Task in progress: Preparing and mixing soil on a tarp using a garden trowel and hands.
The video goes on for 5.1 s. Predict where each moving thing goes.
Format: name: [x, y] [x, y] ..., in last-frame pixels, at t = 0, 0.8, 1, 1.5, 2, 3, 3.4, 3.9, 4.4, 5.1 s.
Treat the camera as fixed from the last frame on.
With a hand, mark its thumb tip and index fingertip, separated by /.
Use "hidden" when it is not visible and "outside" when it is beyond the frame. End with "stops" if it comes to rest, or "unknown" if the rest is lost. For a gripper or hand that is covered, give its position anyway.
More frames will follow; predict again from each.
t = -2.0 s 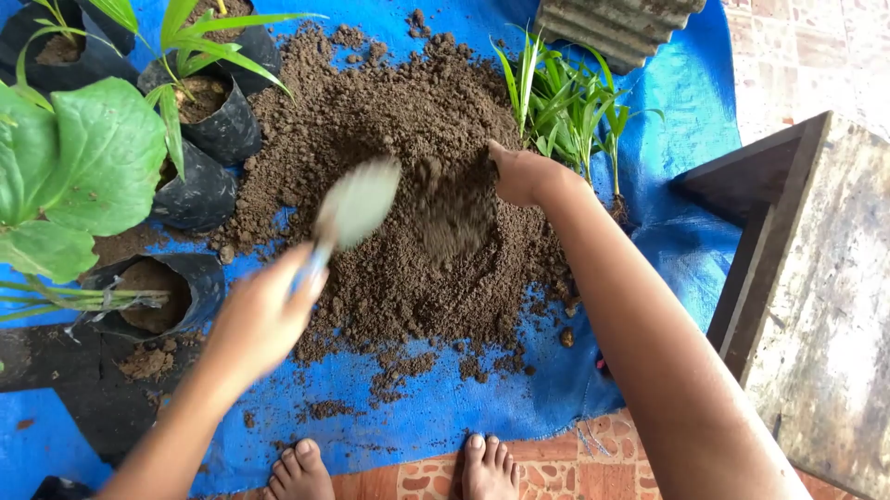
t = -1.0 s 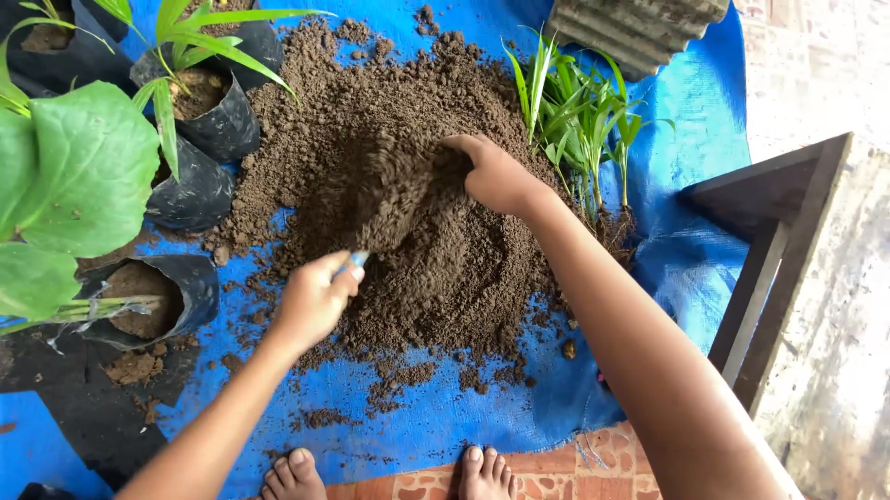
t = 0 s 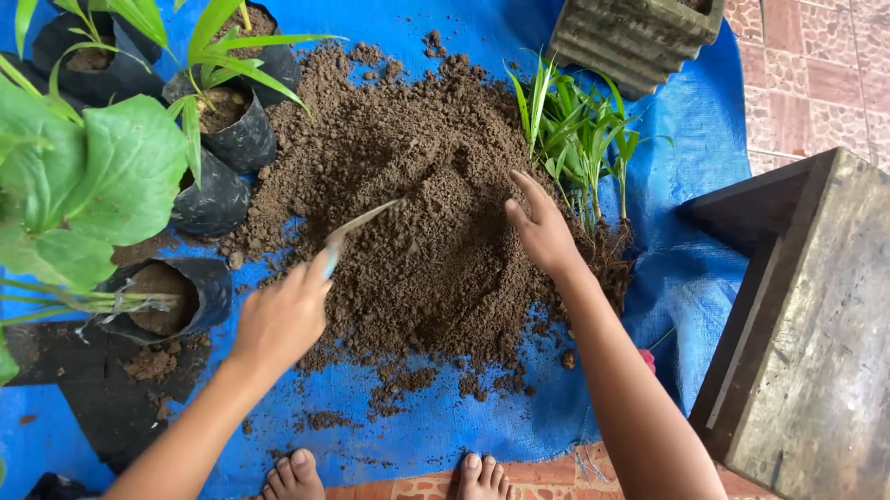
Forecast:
garden trowel with blue handle: [348, 229] [393, 293] [399, 278] [384, 192] [294, 388] [547, 391] [489, 365] [490, 289] [582, 263] [496, 250]
left hand: [316, 283]/[326, 250] [388, 309]/[392, 310] [383, 303]/[389, 294] [349, 243]/[358, 217] [264, 445]/[281, 433] [347, 451]/[347, 433] outside/[377, 489] outside/[377, 494] outside/[382, 489] [395, 483]/[392, 466]
right hand: [508, 200]/[512, 171] [434, 229]/[429, 206] [454, 211]/[442, 194] [494, 189]/[491, 156] [517, 229]/[515, 203] [538, 428]/[523, 430] [479, 378]/[472, 390] [483, 307]/[475, 325] [568, 296]/[562, 306] [490, 259]/[491, 271]

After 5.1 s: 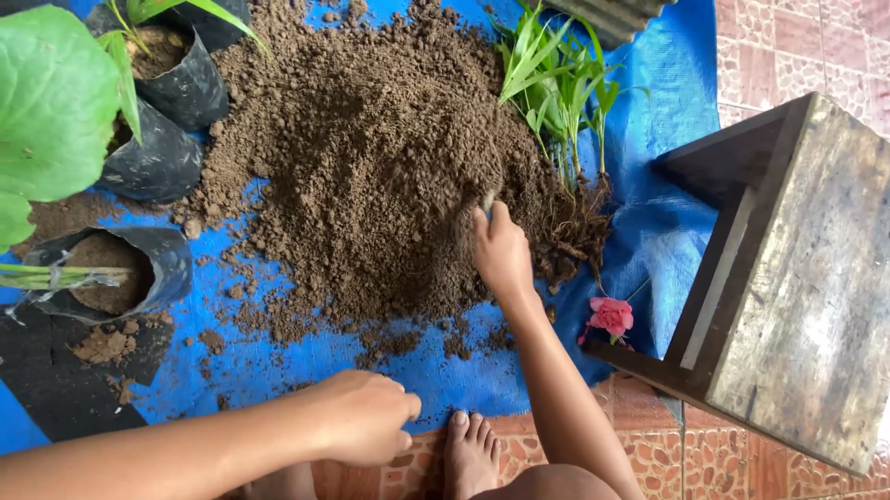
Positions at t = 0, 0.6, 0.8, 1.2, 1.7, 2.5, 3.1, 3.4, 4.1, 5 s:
garden trowel with blue handle: [487, 203] [397, 248] [392, 283] [388, 258] [388, 258] [388, 258] [365, 286] [325, 301] [207, 227] [270, 154]
palm seedling with long yellow-green stem: [510, 89] [510, 89] [510, 89] [510, 89] [497, 86] [597, 138] stops
left hand: [399, 442]/[392, 425] [420, 308]/[420, 307] [402, 313]/[407, 317] [404, 308]/[395, 293] [398, 324]/[401, 309] [400, 327]/[403, 321] [384, 293]/[402, 308] [352, 323]/[354, 334] [240, 268]/[211, 253] [269, 208]/[258, 176]
right hand: [481, 212]/[481, 226] [403, 302]/[387, 283] [451, 272]/[436, 261] [527, 169]/[520, 163] [505, 152]/[509, 154] [455, 212]/[457, 181] [407, 308]/[430, 294] [396, 360]/[383, 341] [444, 400]/[449, 391] [410, 342]/[394, 336]

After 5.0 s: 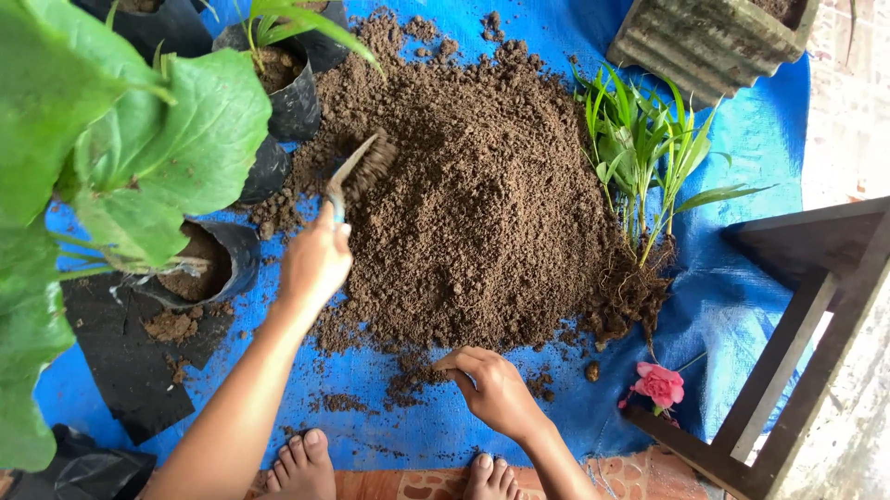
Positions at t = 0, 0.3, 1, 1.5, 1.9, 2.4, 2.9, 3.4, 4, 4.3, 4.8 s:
garden trowel with blue handle: [345, 175] [336, 140] [318, 197] [445, 196] [345, 250] [401, 301] [445, 222] [433, 185] [405, 222] [390, 230] [395, 178]
left hand: [337, 225]/[331, 194] [340, 183]/[339, 190] [328, 234]/[324, 225] [416, 242]/[418, 207] [311, 318]/[318, 291] [386, 330]/[394, 325] [448, 242]/[445, 265] [399, 221]/[403, 198] [388, 277]/[379, 254] [370, 279]/[363, 260] [363, 229]/[361, 204]
right hand: [453, 377]/[437, 368] [451, 378]/[438, 371] [448, 381]/[440, 375] [445, 379]/[440, 368] [489, 335]/[500, 345] [502, 352]/[502, 352] [530, 224]/[543, 196] [535, 214]/[533, 185] [507, 255]/[512, 250] [617, 265]/[619, 255] [610, 290]/[624, 269]

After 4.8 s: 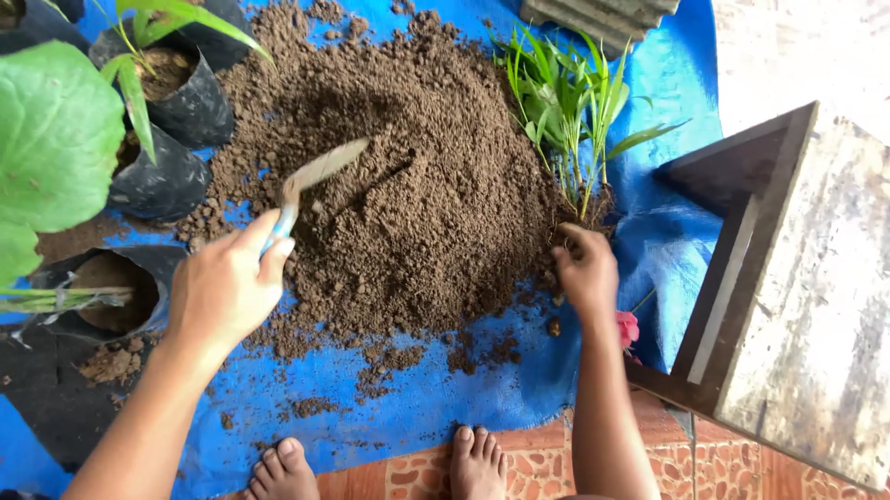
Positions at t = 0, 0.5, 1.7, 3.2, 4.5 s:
garden trowel with blue handle: [306, 181] [392, 151] [355, 190] [357, 267] [298, 266]
left hand: [277, 238]/[274, 213] [369, 197]/[371, 174] [330, 208]/[320, 214] [353, 278]/[361, 293] [278, 328]/[276, 300]
right hand: [553, 253]/[562, 231] [445, 286]/[442, 281] [454, 287]/[448, 283] [439, 236]/[456, 207] [437, 279]/[437, 275]

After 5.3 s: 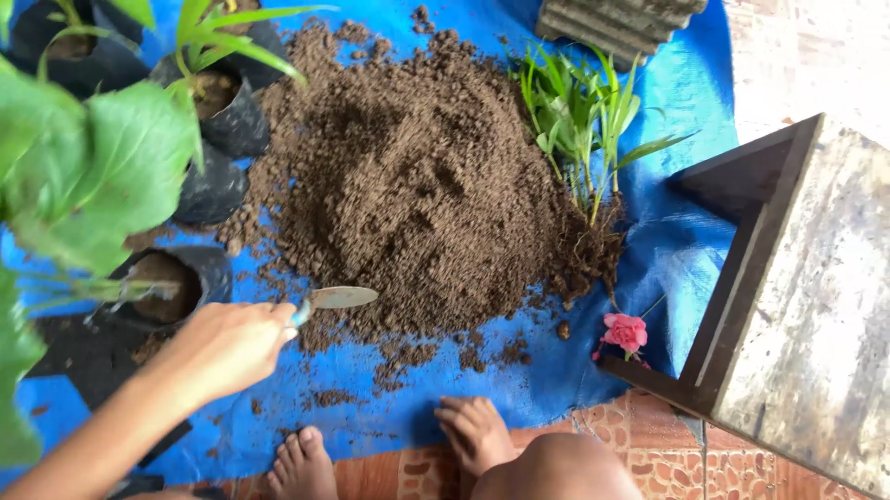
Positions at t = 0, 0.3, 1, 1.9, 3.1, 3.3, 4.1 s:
garden trowel with blue handle: [323, 300] [356, 259] [384, 277] [397, 298] [390, 286] stops
left hand: [285, 331]/[272, 328] [309, 292]/[306, 282] [374, 302]/[368, 305] [393, 309]/[396, 331] [357, 317]/[380, 281] [358, 317]/[378, 280] [363, 308]/[371, 276]
right hand: [446, 427]/[436, 411] [445, 438]/[432, 408] [442, 440]/[425, 413] [447, 426]/[437, 397] outside/[447, 477] [448, 495]/[433, 455] [408, 450]/[396, 410]

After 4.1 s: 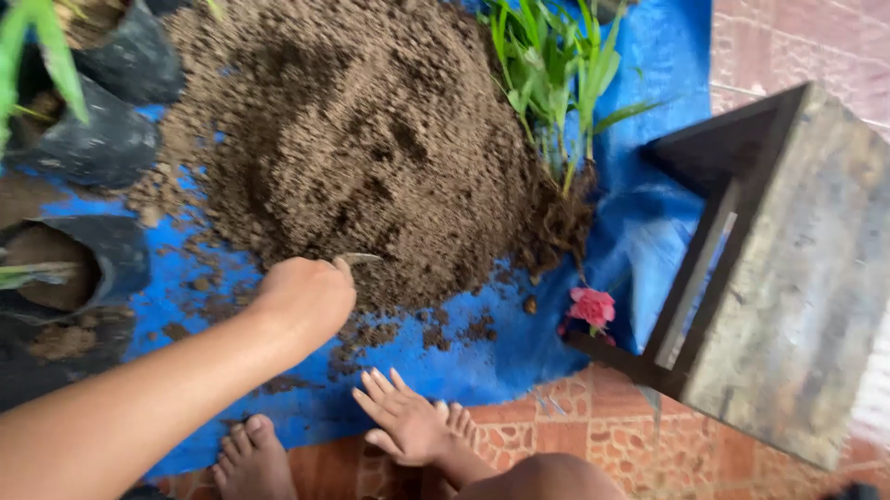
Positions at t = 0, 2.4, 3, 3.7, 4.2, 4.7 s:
garden trowel with blue handle: [348, 260] [302, 345] [353, 242] [403, 271] [353, 327] [356, 209]
left hand: [321, 289]/[331, 251] [280, 358]/[272, 377] [315, 260]/[334, 260] [377, 261]/[385, 272] [318, 321]/[323, 335] [308, 217]/[321, 225]
right hand: [373, 434]/[360, 391] [417, 299]/[414, 270] [451, 265]/[459, 224] [468, 260]/[464, 231] [481, 262]/[483, 237] [461, 269]/[459, 243]

